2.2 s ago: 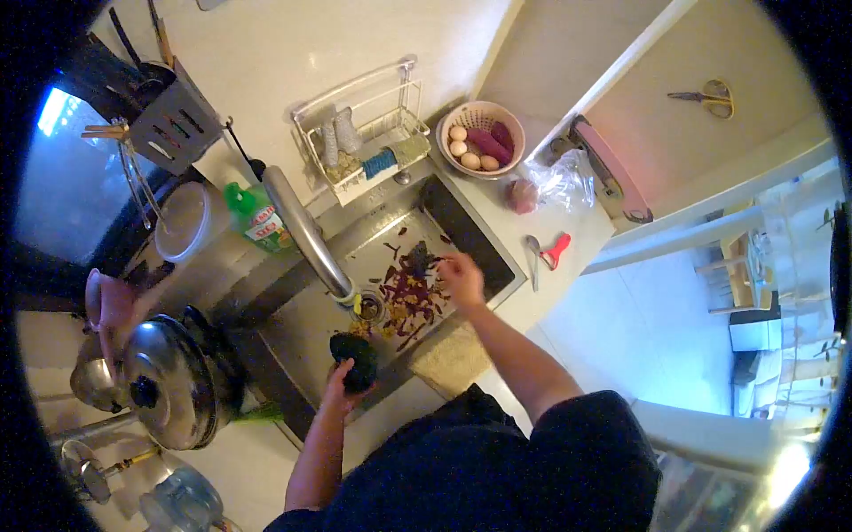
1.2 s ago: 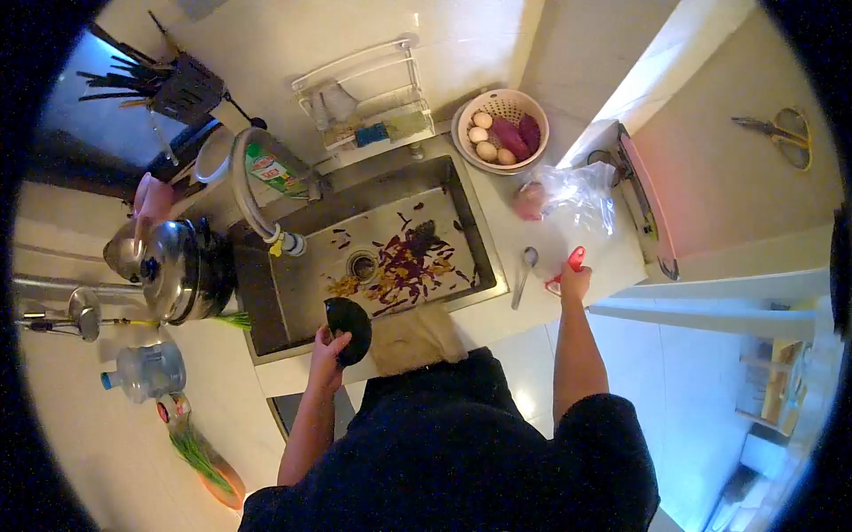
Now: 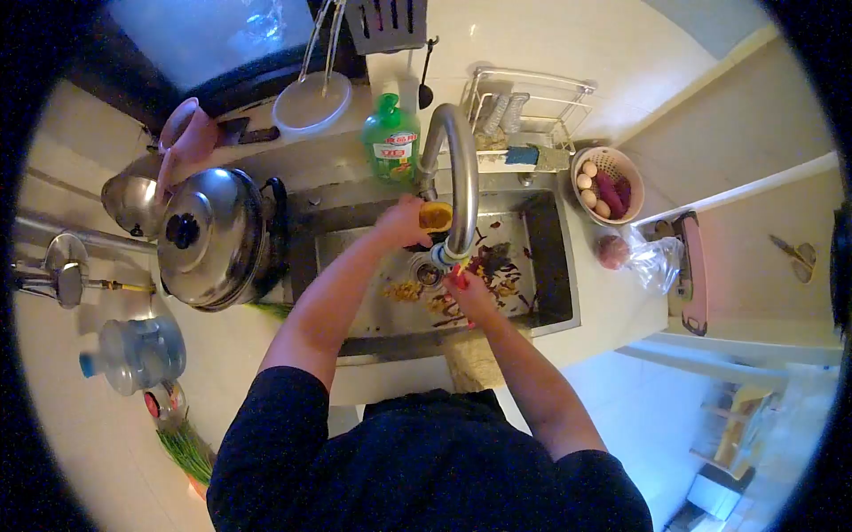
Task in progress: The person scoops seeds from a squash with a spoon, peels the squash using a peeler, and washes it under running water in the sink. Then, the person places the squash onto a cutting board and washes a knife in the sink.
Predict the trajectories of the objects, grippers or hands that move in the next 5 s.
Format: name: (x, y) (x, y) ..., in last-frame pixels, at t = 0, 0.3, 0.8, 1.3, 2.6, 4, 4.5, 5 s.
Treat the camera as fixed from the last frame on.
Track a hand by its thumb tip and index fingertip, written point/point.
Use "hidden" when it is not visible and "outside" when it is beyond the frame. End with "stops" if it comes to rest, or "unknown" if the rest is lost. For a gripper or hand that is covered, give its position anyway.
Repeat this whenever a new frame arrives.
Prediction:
green squash half: (431, 222) (429, 211) (429, 217) (429, 218) (431, 224) (398, 215) (437, 217) (493, 298)
red peeler: (462, 286) (457, 279) (474, 281) (465, 273) (622, 141) (485, 126) (540, 181) (556, 271)
metal spoon: (453, 318) (452, 318) (453, 319) (454, 318) (598, 121) (470, 151) (502, 200) (482, 265)
left hand: (426, 239)/(417, 207) (428, 228)/(417, 200) (422, 233)/(412, 203) (427, 236)/(418, 212) (425, 247)/(417, 211) (374, 274)/(403, 160) (409, 268)/(436, 182) (466, 335)/(497, 278)
right hand: (445, 285)/(446, 281) (440, 279)/(443, 280) (456, 276)/(458, 277) (447, 273)/(450, 273) (595, 115)/(602, 116) (460, 136)/(469, 139) (508, 167)/(497, 165) (519, 271)/(521, 253)

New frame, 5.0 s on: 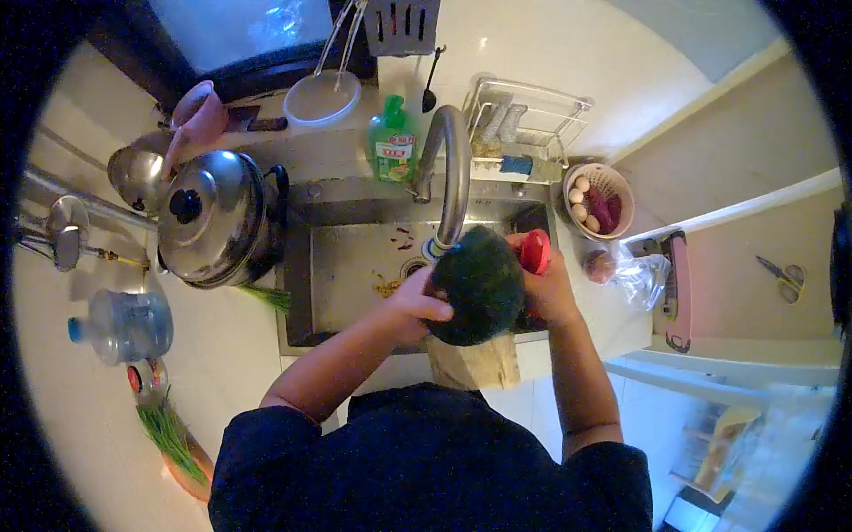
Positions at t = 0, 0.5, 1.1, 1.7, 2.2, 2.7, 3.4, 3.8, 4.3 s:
green squash half: (475, 286) (385, 289) (417, 211) (418, 225) stops
red peeler: (534, 259) (474, 279) (438, 296) (427, 294) (425, 293) (430, 286) (428, 282) (505, 244) outside
metal spoon: (469, 263) (458, 296) (439, 306) (436, 302) (434, 305) (422, 300) (403, 293) (428, 197) outside
left hand: (447, 316)/(480, 270) (381, 310)/(383, 273) (397, 223)/(412, 197) (402, 237)/(406, 211) stops
right hand: (502, 265)/(505, 249) (456, 281)/(456, 280) (426, 263)/(422, 266) (422, 259)/(421, 269) (417, 265)/(415, 274) (421, 256)/(421, 256) (425, 258)/(430, 253) (491, 238)/(495, 238) outside

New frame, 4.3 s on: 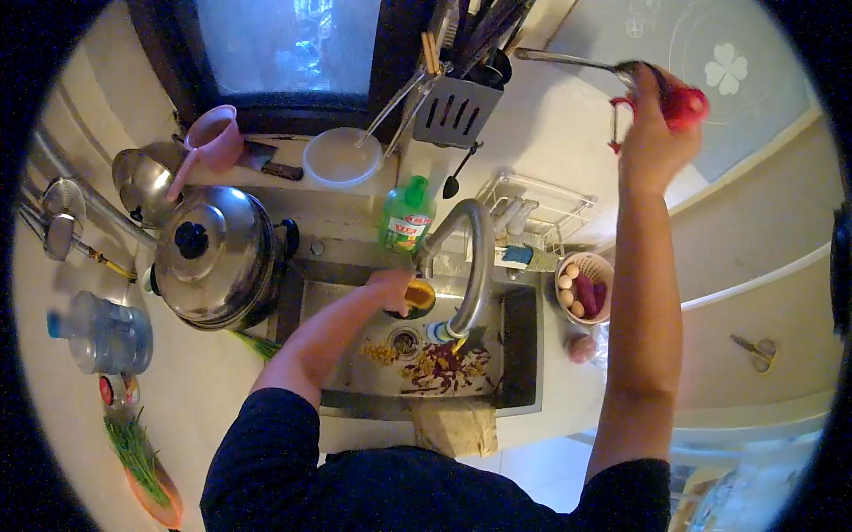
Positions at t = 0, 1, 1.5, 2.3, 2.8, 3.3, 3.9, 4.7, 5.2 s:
green squash half: (415, 298) (400, 325) (388, 344) (377, 353) (376, 354) (378, 357) (380, 357) (459, 406) (486, 410)
red peeler: (662, 109) outside outside (484, 3) outside outside (607, 237) (553, 384) (576, 392)
metal spoon: (592, 64) outside outside outside (437, 5) outside hidden hidden hidden
left hand: (402, 313)/(407, 284) (390, 346)/(391, 307) (379, 363)/(377, 323) (372, 375)/(369, 332) (370, 376)/(364, 337) (372, 378)/(367, 341) (378, 374)/(368, 341) (454, 411)/(458, 396) (480, 418)/(484, 403)
right hand: (643, 69)/(652, 70) outside outside outside outside outside (616, 188)/(585, 178) (556, 378)/(546, 374) (569, 393)/(574, 382)

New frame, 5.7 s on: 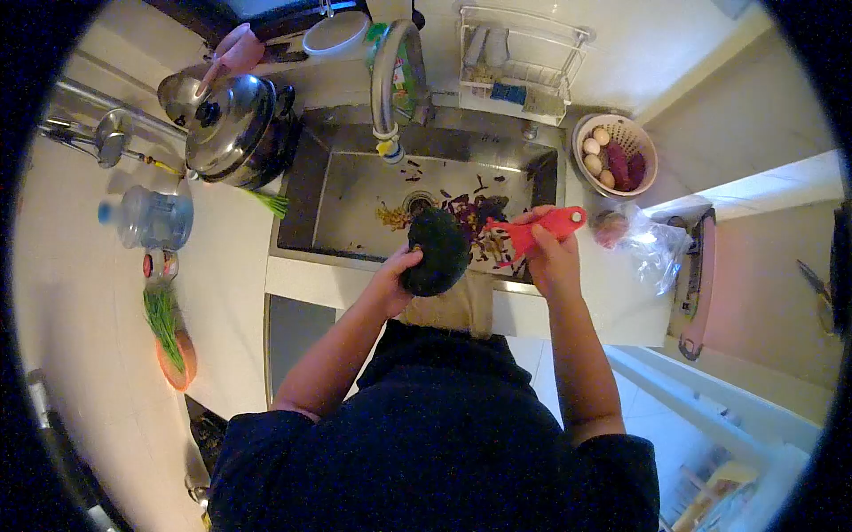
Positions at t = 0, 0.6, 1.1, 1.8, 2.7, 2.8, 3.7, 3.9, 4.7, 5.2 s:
green squash half: (435, 251) (411, 243) (409, 235) (404, 267) (390, 267) (381, 263) (382, 276) (381, 248) (395, 248) (384, 254)
red peeler: (538, 231) (453, 209) (478, 219) (517, 198) (476, 185) (506, 194) (457, 173) (493, 173) (431, 185) (444, 179)
left hand: (417, 251)/(435, 238) (393, 235)/(418, 239) (400, 252)/(405, 209) (392, 292)/(402, 239) (376, 296)/(388, 239) (368, 296)/(381, 232) (364, 302)/(386, 240) (366, 283)/(376, 218) (383, 267)/(390, 224) (364, 271)/(386, 231)
right hand: (538, 226)/(538, 210) (451, 196)/(452, 187) (477, 198)/(477, 186) (500, 189)/(509, 186) (463, 181)/(470, 181) (488, 193)/(498, 190) (440, 168)/(449, 169) (471, 163)/(482, 162) (420, 167)/(429, 167) (435, 166)/(445, 167)

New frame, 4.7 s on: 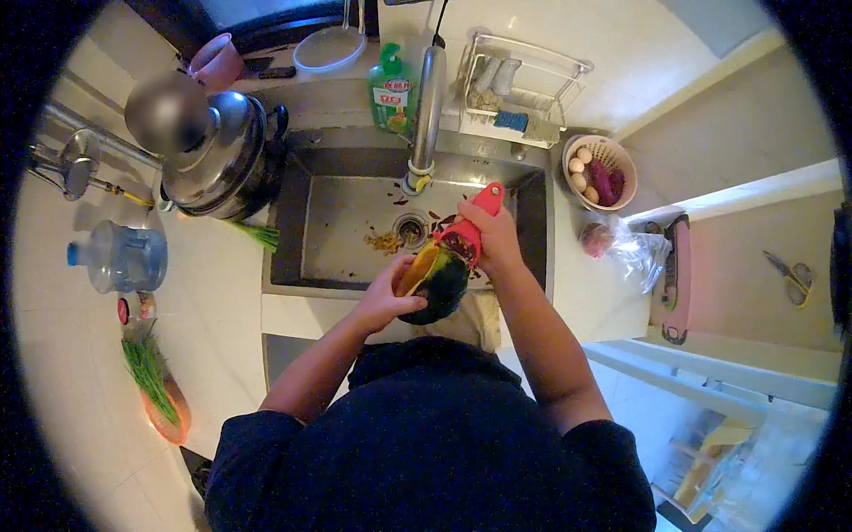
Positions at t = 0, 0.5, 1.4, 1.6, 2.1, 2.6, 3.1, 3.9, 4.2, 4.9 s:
red peeler: (473, 222) (483, 215) (480, 220) (480, 222) (516, 214) (513, 205) (505, 206) (516, 221) (530, 219) (543, 239)
left hand: (424, 304)/(422, 259) (413, 310)/(423, 267) (433, 288)/(436, 267) (435, 285)/(440, 270) (428, 286)/(424, 251) (424, 300)/(418, 263) (426, 313)/(431, 263) (416, 316)/(415, 251) (418, 310)/(418, 248) (396, 266)/(430, 266)
right hand: (463, 205)/(468, 204) (475, 203)/(483, 203) (466, 208)/(475, 205) (469, 207)/(477, 204) (504, 194)/(513, 195) (506, 195)/(510, 197) (499, 191)/(504, 193) (508, 214)/(511, 214) (522, 203)/(527, 203) (548, 214)/(544, 219)

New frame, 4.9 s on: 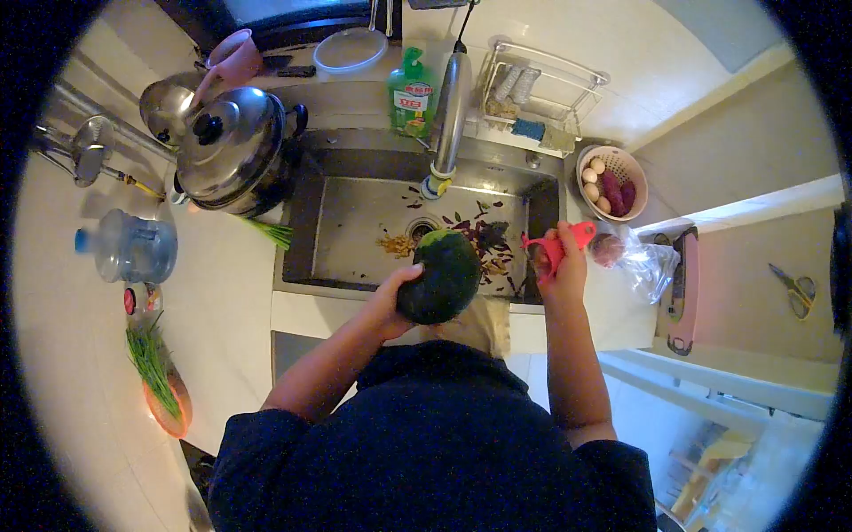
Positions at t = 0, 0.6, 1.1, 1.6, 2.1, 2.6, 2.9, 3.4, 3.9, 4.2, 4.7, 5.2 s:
green squash half: (439, 277) (444, 268) (462, 276) (474, 284) (486, 279) (481, 288) (485, 294) (453, 281) (439, 277) (416, 265) (436, 276) (454, 294)
red peeler: (559, 246) (563, 271) (560, 274) (523, 285) (528, 289) (527, 293) (537, 287) (514, 286) (515, 281) (504, 299) (546, 333) (611, 298)
left hand: (417, 267)/(449, 269) (423, 255)/(459, 267) (462, 307)/(444, 254) (464, 311)/(453, 249) (466, 318)/(453, 248) (475, 330)/(459, 261) (474, 331)/(465, 265) (455, 317)/(431, 258) (425, 305)/(425, 269) (410, 276)/(412, 261) (414, 269)/(426, 281) (439, 305)/(441, 296)
right hand: (565, 223)/(561, 227) (566, 248)/(563, 256) (560, 257)/(560, 255) (514, 268)/(501, 259) (527, 265)/(508, 265) (523, 271)/(506, 271) (530, 269)/(512, 260) (510, 263)/(495, 260) (514, 260)/(500, 259) (504, 281)/(497, 280) (551, 321)/(549, 323) (613, 293)/(608, 293)

